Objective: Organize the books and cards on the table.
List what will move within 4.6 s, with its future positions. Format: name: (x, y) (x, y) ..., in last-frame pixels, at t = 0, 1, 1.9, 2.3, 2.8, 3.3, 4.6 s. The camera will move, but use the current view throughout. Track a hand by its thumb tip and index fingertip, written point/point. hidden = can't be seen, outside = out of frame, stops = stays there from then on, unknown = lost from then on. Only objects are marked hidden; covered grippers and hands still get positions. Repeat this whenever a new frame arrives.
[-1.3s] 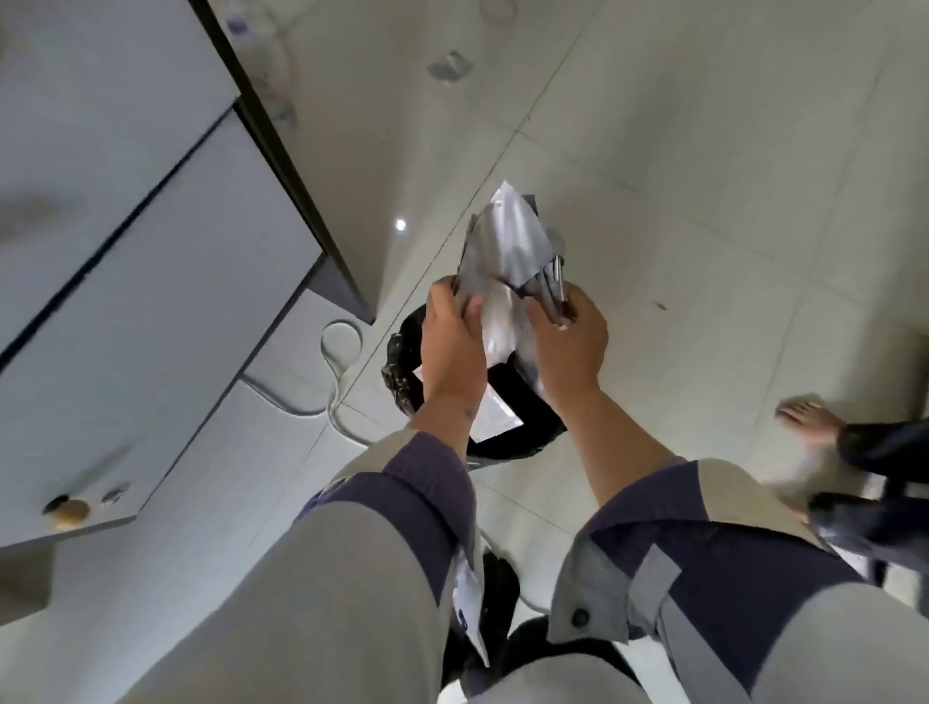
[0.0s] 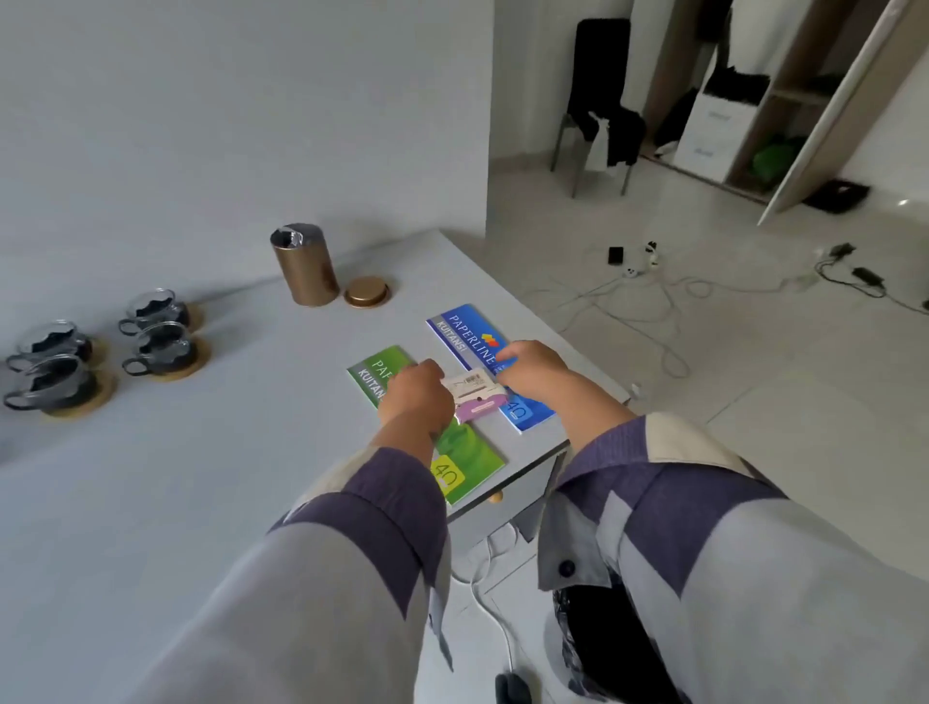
green receipt book: (430, 430) (427, 417) (471, 360) (496, 371) (482, 378) (461, 325) (428, 284)
blue receipt book: (488, 360) (488, 360) (488, 360) (487, 366) (490, 369) (472, 315) hidden
white and purple card pack: (475, 393) (436, 393) (467, 339) (480, 358) (471, 366) (452, 303) (421, 268)
left hand: (431, 390)/(438, 371) (418, 415)/(393, 416) (424, 376)/(416, 356) (449, 390)/(431, 352) (449, 390)/(433, 352) (412, 330)/(396, 307) (398, 316)/(376, 301)
right hand: (509, 375)/(502, 363) (432, 413)/(448, 394) (470, 343)/(466, 331) (476, 362)/(500, 352) (454, 380)/(486, 360) (453, 306)/(454, 293) (433, 279)/(423, 267)

